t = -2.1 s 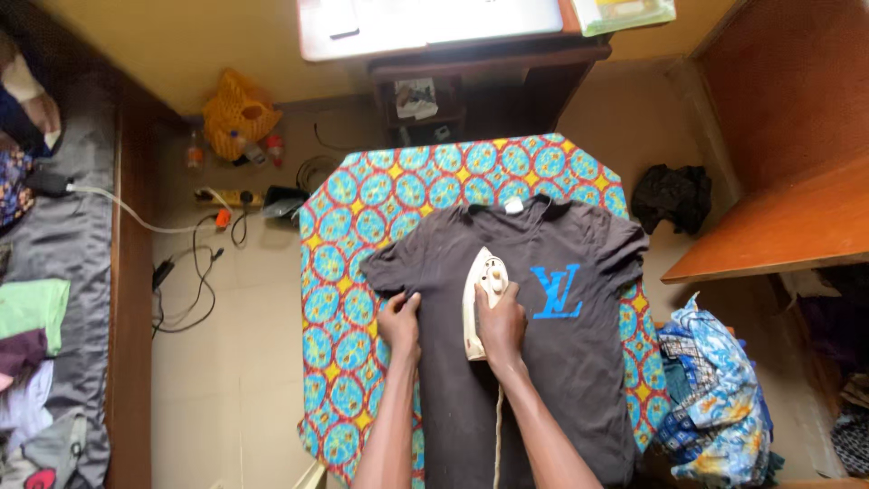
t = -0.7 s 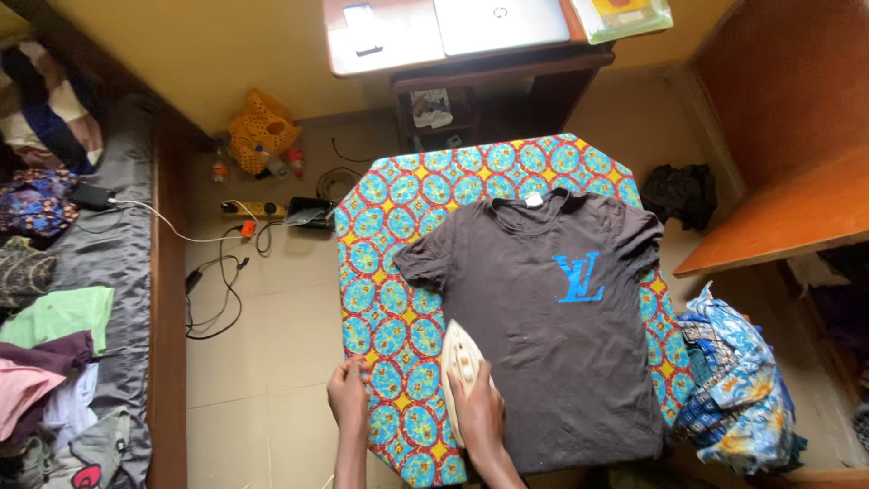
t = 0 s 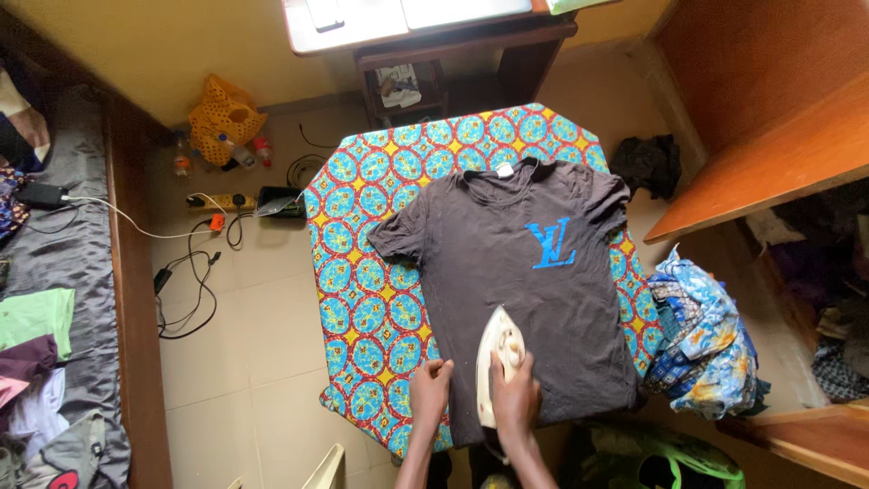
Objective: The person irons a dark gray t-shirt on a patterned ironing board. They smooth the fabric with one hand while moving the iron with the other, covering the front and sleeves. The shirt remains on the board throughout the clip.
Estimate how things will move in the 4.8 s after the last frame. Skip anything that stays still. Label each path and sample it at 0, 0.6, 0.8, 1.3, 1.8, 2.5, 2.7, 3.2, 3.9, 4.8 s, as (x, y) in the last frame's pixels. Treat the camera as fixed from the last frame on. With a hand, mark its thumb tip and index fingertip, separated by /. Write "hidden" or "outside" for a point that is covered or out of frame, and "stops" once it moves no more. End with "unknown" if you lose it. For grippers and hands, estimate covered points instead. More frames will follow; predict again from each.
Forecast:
white electric iron: (500, 361) (497, 354) (497, 324) (563, 344) (580, 290) (582, 284) (591, 266) (588, 224) (597, 178) (589, 192)
dark gray t-shirt with blue logo: (523, 292) (523, 292) (523, 292) (523, 292) (523, 292) (523, 292) (544, 262) (537, 249) (528, 261) (525, 272)
left hand: (450, 360)/(441, 363) (443, 368)/(431, 367) (441, 366)/(429, 367) (508, 327)/(493, 295) (508, 331)/(493, 299) (530, 261)/(516, 242) (578, 183)/(570, 162) (570, 158)/(556, 156) (554, 158)/(538, 172) (545, 175)/(534, 174)
right hand: (493, 358)/(516, 358) (492, 352)/(513, 339) (492, 316)/(513, 307) (564, 335)/(590, 336) (584, 276)/(610, 274) (586, 272)/(604, 271) (593, 247)/(608, 250) (596, 207)/(615, 207) (601, 159)/(618, 158) (595, 171)/(609, 163)

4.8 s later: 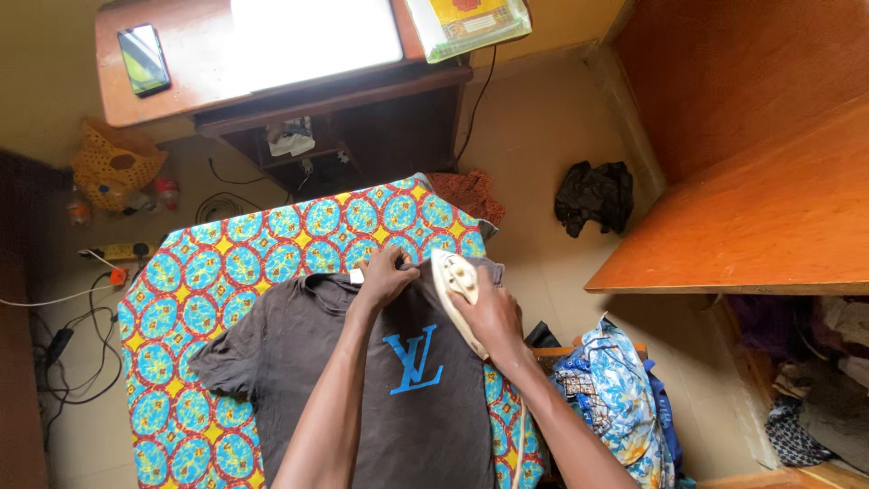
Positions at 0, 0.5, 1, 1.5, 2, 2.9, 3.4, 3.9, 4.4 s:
white electric iron: (459, 299) (465, 318) (467, 317) (477, 337) (481, 268) (454, 400) (454, 400) (456, 374) (460, 277)
dark gray t-shirt with blue logo: (375, 401) (374, 399) (374, 398) (367, 394) (373, 391) (379, 393) (374, 392) (380, 382) (363, 396)
left hand: (418, 270)/(406, 267) (424, 262)/(417, 265) (420, 252)/(416, 250) (427, 254)/(418, 257) (424, 249)/(418, 258) (428, 252)/(420, 252) (431, 253)/(421, 253) (428, 253)/(421, 251) (415, 252)/(413, 250)
right hand: (451, 288)/(476, 271) (454, 318)/(479, 302) (458, 312)/(487, 306) (467, 328)/(496, 328) (475, 253)/(504, 259) (497, 314)/(507, 307) (503, 320)/(518, 319) (452, 373)/(472, 378) (449, 273)/(473, 270)

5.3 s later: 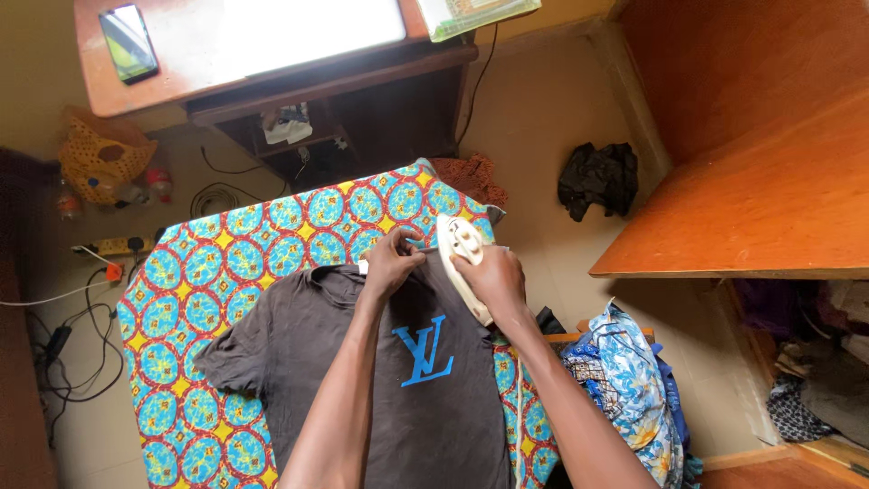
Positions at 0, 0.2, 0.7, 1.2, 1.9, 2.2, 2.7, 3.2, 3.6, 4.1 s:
white electric iron: (464, 265) (471, 297) (462, 285) (466, 303) (492, 268) (481, 384) (483, 381) (468, 366) (398, 301) (399, 294)
dark gray t-shirt with blue logo: (386, 391) (384, 392) (382, 387) (387, 394) (389, 391) (398, 394) (404, 399) (384, 408) (378, 396) (373, 388)
left hand: (420, 256)/(417, 240) (420, 254)/(416, 240) (410, 252)/(400, 238) (410, 239)/(403, 239) (435, 258)/(423, 247) (451, 255)/(453, 245) (455, 249)/(447, 231) (378, 323)/(365, 294) (342, 273)/(325, 270) (336, 261)/(337, 260)
right hand: (453, 259)/(474, 260) (455, 292)/(473, 287) (451, 284)/(465, 276) (457, 305)/(473, 295) (480, 261)/(501, 266) (475, 383)/(494, 372) (467, 391)/(482, 399) (452, 369)/(469, 361) (389, 289)/(398, 305) (385, 277)/(404, 284)

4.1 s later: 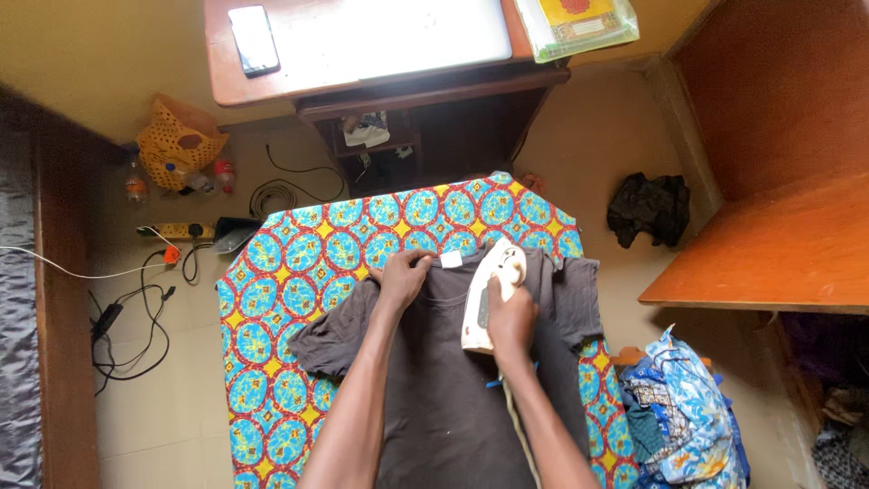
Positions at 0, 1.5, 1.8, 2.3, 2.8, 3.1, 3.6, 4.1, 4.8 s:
white electric iron: (493, 295) (439, 329) (427, 308) (392, 329) (391, 371) (451, 438) (549, 438) outside outside
dark gray t-shirt with blue logo: (470, 384) (470, 384) (472, 384) (479, 389) (479, 389) (484, 403) stops
left hand: (432, 257)/(430, 256) (395, 267)/(376, 266) (365, 287)/(347, 284) (351, 321)/(328, 312) (313, 331)/(306, 335) (363, 340)/(348, 317) (452, 365)/(437, 329) (417, 464)/(366, 463) outside/(389, 484)
right hand: (493, 275)/(504, 284) (421, 326)/(441, 333) (415, 294)/(438, 306) (378, 318)/(402, 317) (377, 367)/(407, 372) (438, 437)/(466, 445) (546, 427)/(570, 437) outside outside

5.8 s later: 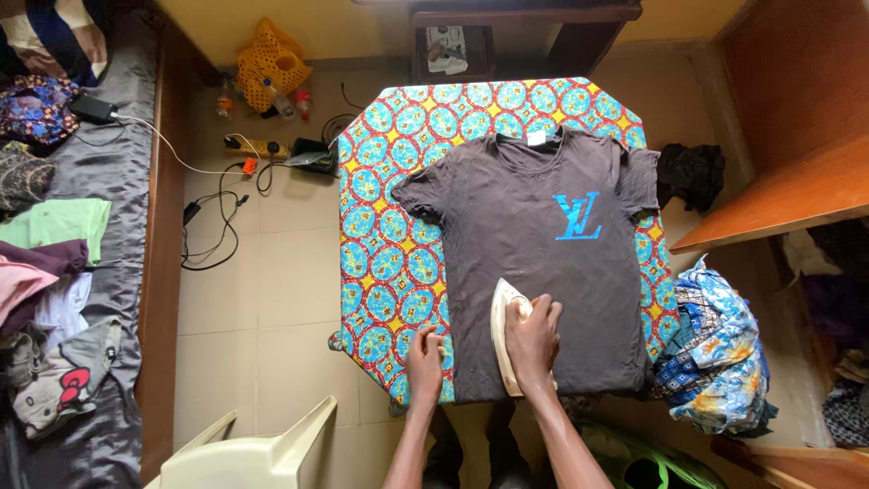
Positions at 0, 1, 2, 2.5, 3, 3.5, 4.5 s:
white electric iron: (516, 336) (489, 335) (497, 296) (490, 329) (470, 283) (411, 206) hidden
left hand: (433, 336)/(437, 329) (429, 300)/(414, 274) (444, 300)/(433, 269) (441, 334)/(438, 304) (354, 295)/(360, 285) (211, 218)/(221, 213) (300, 163)/(302, 162)
right hand: (514, 304)/(533, 306) (482, 325)/(506, 316) (487, 283)/(510, 279) (475, 314)/(498, 301) (443, 261)/(477, 233) (254, 189)/(265, 183) (313, 166)/(324, 165)

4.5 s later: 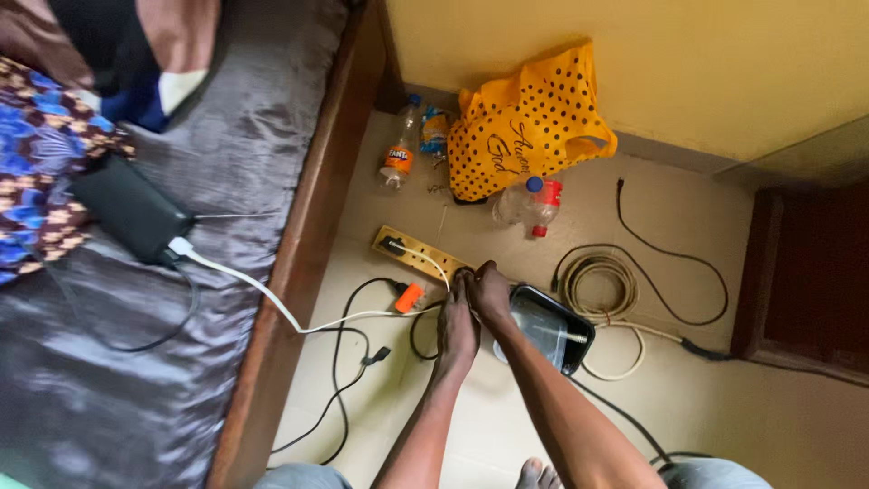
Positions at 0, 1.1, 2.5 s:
left hand: (462, 291)/(461, 277) (429, 363)/(427, 337) unknown
right hand: (467, 271)/(484, 272) (551, 380)/(539, 373) unknown

